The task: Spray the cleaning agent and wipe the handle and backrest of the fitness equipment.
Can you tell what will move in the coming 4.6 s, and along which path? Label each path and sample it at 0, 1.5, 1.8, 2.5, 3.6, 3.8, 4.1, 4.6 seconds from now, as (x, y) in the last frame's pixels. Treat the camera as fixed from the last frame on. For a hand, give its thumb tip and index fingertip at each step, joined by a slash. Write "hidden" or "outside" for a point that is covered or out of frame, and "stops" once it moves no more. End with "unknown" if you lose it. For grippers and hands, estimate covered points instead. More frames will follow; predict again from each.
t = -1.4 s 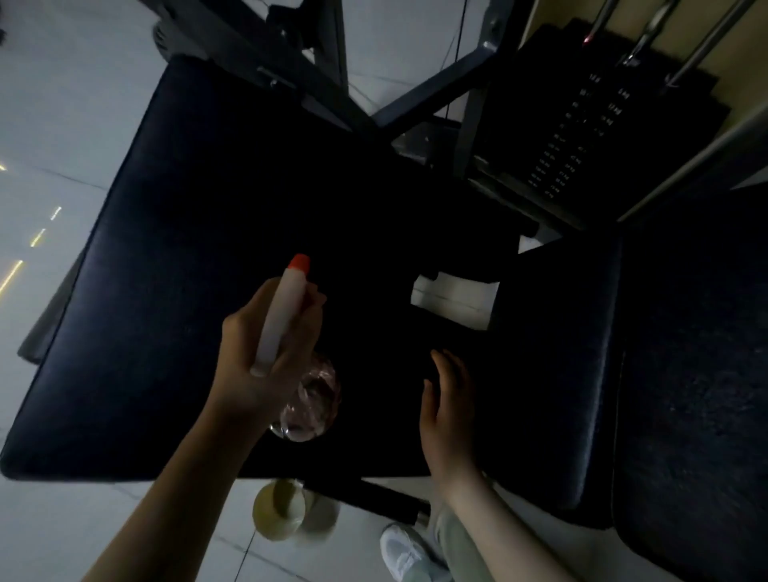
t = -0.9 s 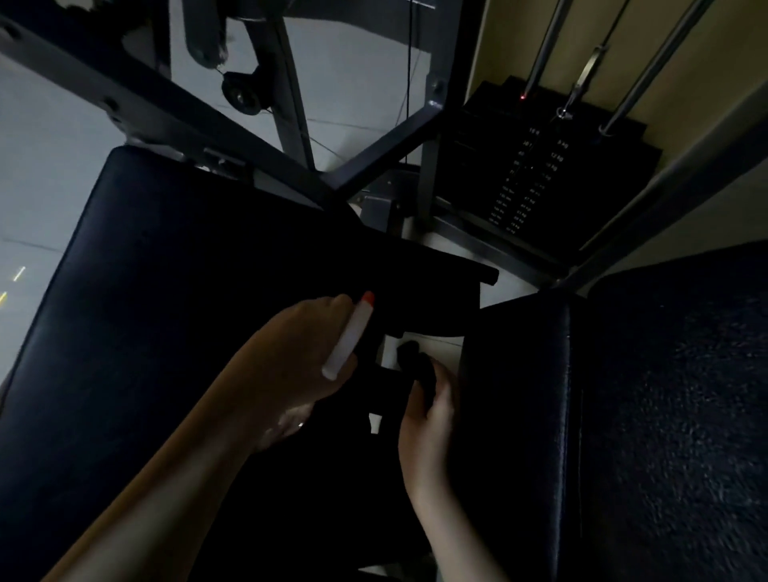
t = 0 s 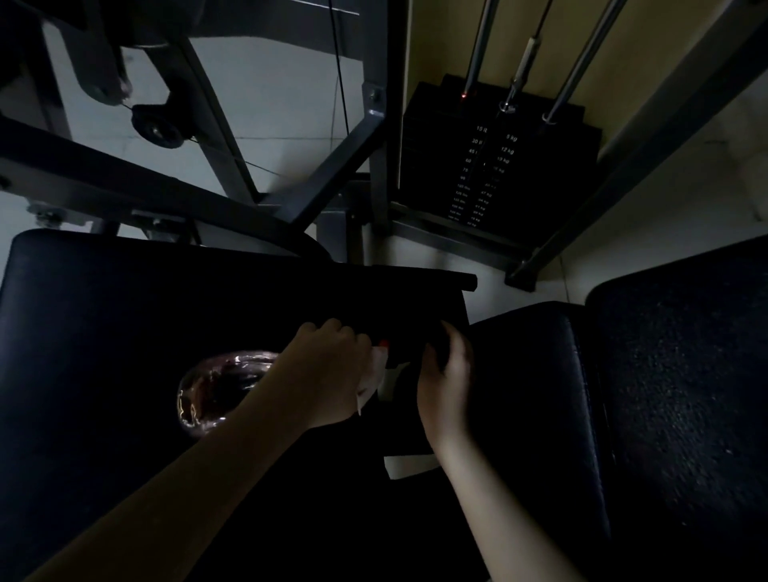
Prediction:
pink spray bottle with white and red nozzle: (270, 384) (252, 361) (254, 366) (298, 458) outside outside outside outside
dark brown towel: (434, 346) (441, 305) (442, 280) (464, 369) outside outside outside outside
left hand: (362, 372)/(370, 346) (339, 339)/(327, 314) (339, 341)/(324, 324) (334, 381)/(338, 364) outside outside outside outside
right hand: (426, 345)/(437, 320) (431, 322)/(433, 288) (435, 305)/(451, 269) (443, 340)/(440, 333) outside outside outside outside

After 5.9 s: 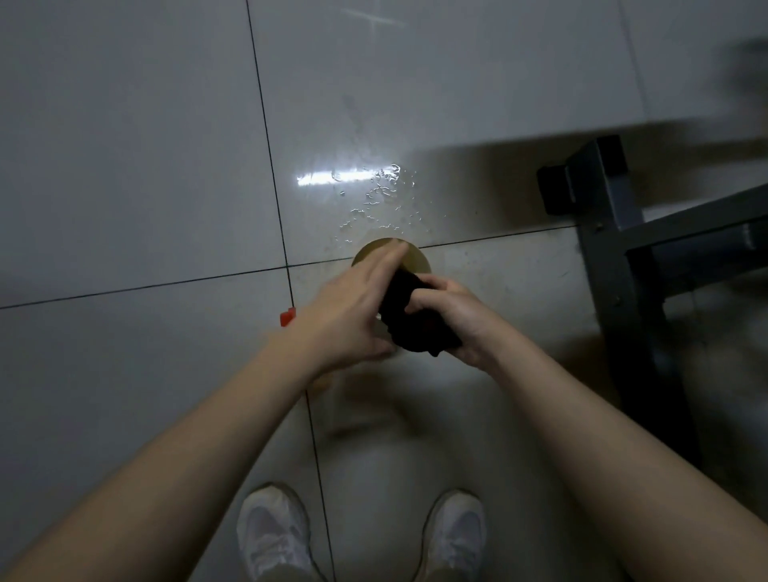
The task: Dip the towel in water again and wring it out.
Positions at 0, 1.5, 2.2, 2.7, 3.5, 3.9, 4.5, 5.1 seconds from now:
dark brown towel: (412, 317) (403, 278) (434, 272) (415, 268) (415, 270) (418, 286) (435, 304) (403, 268)
left hand: (398, 343)/(405, 237) (397, 287)/(398, 288) (390, 297)/(426, 243) (391, 270)/(408, 240) (403, 294)/(410, 253) (393, 294)/(415, 272) (413, 298)/(446, 256) (386, 265)/(398, 251)
right hand: (400, 306)/(393, 284) (413, 273)/(405, 270) (418, 273)/(427, 279) (404, 288)/(417, 284) (399, 295)/(393, 275) (396, 315)/(410, 300) (393, 334)/(406, 328) (402, 274)/(400, 272)

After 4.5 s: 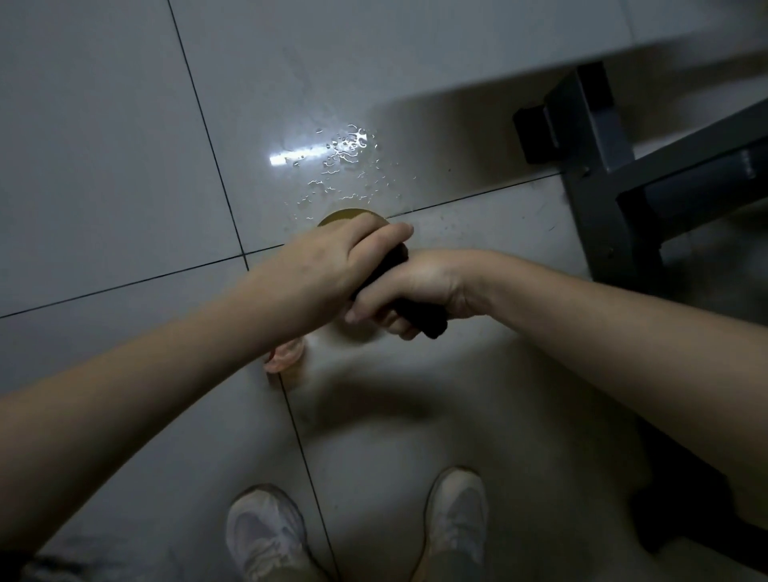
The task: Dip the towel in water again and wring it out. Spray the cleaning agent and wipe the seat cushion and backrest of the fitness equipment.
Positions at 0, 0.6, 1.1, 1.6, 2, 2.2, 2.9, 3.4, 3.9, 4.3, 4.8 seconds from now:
pink spray bottle with white and red nozzle: (281, 352) (281, 352) (281, 352) (281, 352) (281, 352) (256, 356) (291, 481) hidden hidden hidden hidden
dark brown towel: (397, 282) (366, 242) (367, 238) (377, 264) (400, 272) (396, 284) (438, 306) (744, 393) hidden hidden hidden
left hand: (370, 278)/(404, 222) (345, 241)/(358, 223) (353, 247)/(368, 244) (334, 281)/(335, 230) (216, 360)/(236, 295) (275, 353)/(250, 308) (328, 437)/(304, 347) unknown
right hand: (351, 322)/(365, 314) (364, 250)/(363, 247) (377, 242)/(373, 242) (369, 293)/(387, 261) (377, 297)/(402, 272) (375, 307)/(398, 281) (412, 331)/(437, 273) (626, 456)/(678, 372) unknown

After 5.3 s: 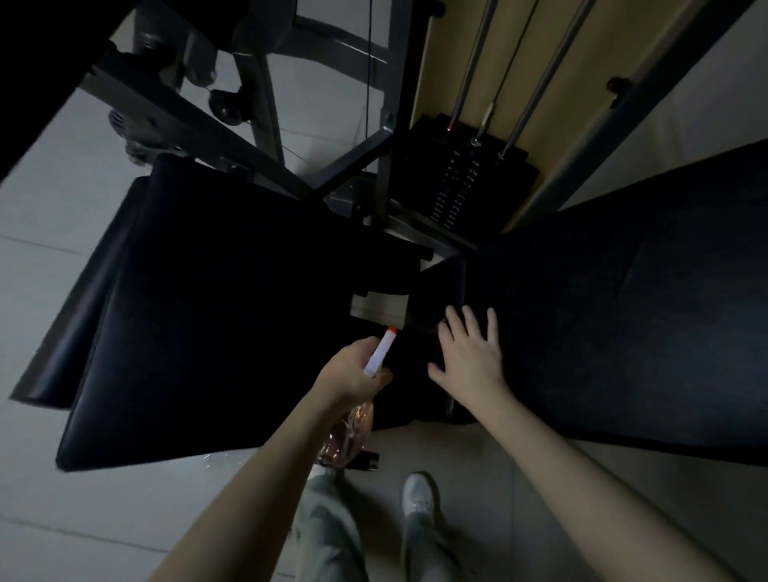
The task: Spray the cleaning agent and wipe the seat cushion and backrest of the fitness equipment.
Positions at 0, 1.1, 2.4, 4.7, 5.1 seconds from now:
pink spray bottle with white and red nozzle: (354, 414) (359, 357) (325, 387) (339, 336) (345, 344)
dark brown towel: (454, 336) (478, 292) (474, 293) (413, 311) (419, 339)
left hand: (389, 369)/(383, 357) (397, 338)/(410, 327) (368, 353)/(377, 332) (372, 308)/(375, 288) (377, 323)/(375, 311)
right hand: (433, 365)/(444, 318) (469, 314)/(478, 293) (474, 315)/(481, 287) (408, 320)/(411, 305) (418, 368)/(421, 345)

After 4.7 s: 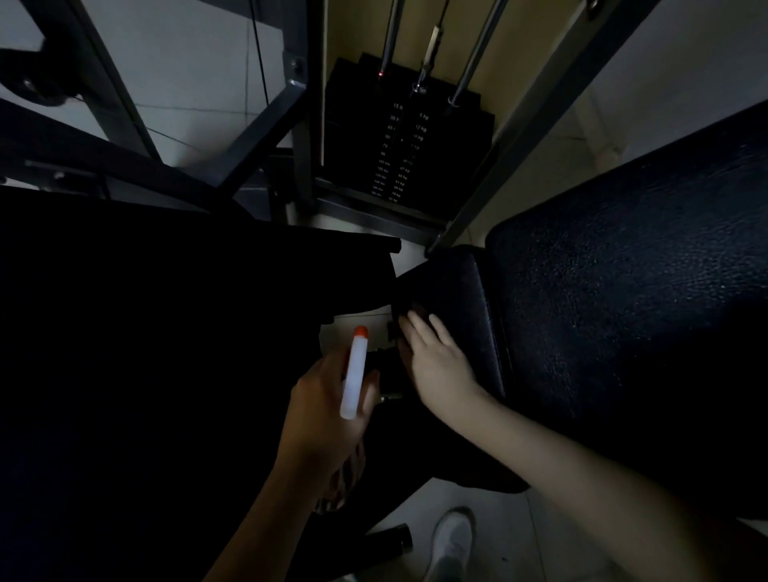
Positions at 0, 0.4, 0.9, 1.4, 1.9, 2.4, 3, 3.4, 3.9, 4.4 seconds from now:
pink spray bottle with white and red nozzle: (343, 444) (351, 449) (355, 454) (356, 460) (360, 464) (369, 471) (379, 472) (365, 494) (492, 522) outside
dark brown towel: (408, 332) (425, 369) (400, 348) (488, 397) (404, 421) (464, 446) (446, 331) (481, 411) (690, 376) outside
left hand: (375, 371)/(363, 329) (386, 388)/(371, 362) (385, 388)/(369, 390) (390, 398)/(375, 390) (393, 404)/(379, 400) (406, 413)/(392, 391) (411, 429)/(393, 403) (412, 429)/(400, 411) (557, 441)/(551, 415) outside
right hand: (406, 349)/(401, 324) (435, 409)/(430, 377) (390, 382)/(380, 351) (491, 460)/(481, 409) (408, 465)/(398, 424) (464, 472)/(448, 459) (457, 380)/(445, 359) (480, 441)/(459, 417) (676, 349)/(640, 305) outside

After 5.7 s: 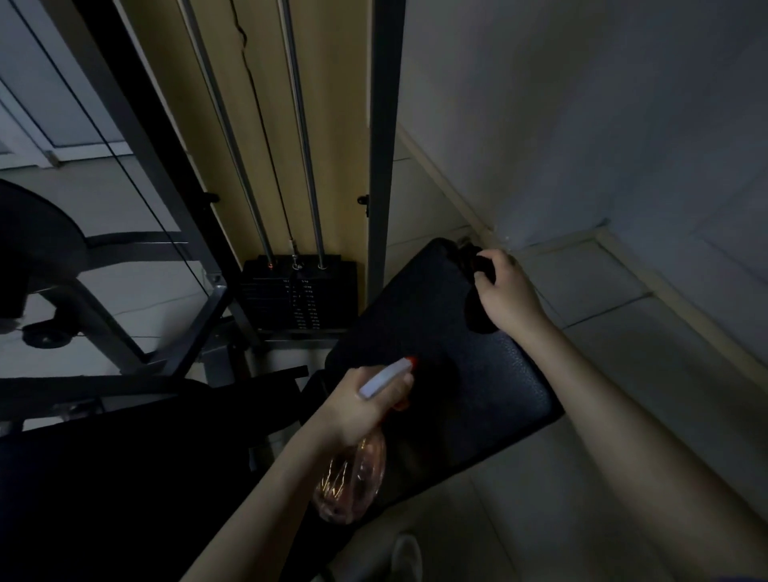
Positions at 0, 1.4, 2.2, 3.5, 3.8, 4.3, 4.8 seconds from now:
pink spray bottle with white and red nozzle: (358, 446) (313, 472) (313, 469) (302, 449) (307, 430) (299, 422) (286, 432)
dark brown towel: (479, 286) (493, 384) (466, 379) (438, 327) (428, 360) (395, 344) (387, 298)
left hand: (410, 369)/(413, 396) (364, 406)/(364, 421) (360, 405)/(360, 415) (344, 385)/(344, 396) (350, 369)/(343, 389) (339, 359)/(338, 374) (325, 363)/(327, 379)
right hand: (479, 268)/(476, 253) (498, 440)/(486, 398) (439, 406)/(449, 368) (427, 341)/(425, 311) (422, 373)/(418, 362) (402, 376)/(392, 348) (402, 330)/(388, 304)

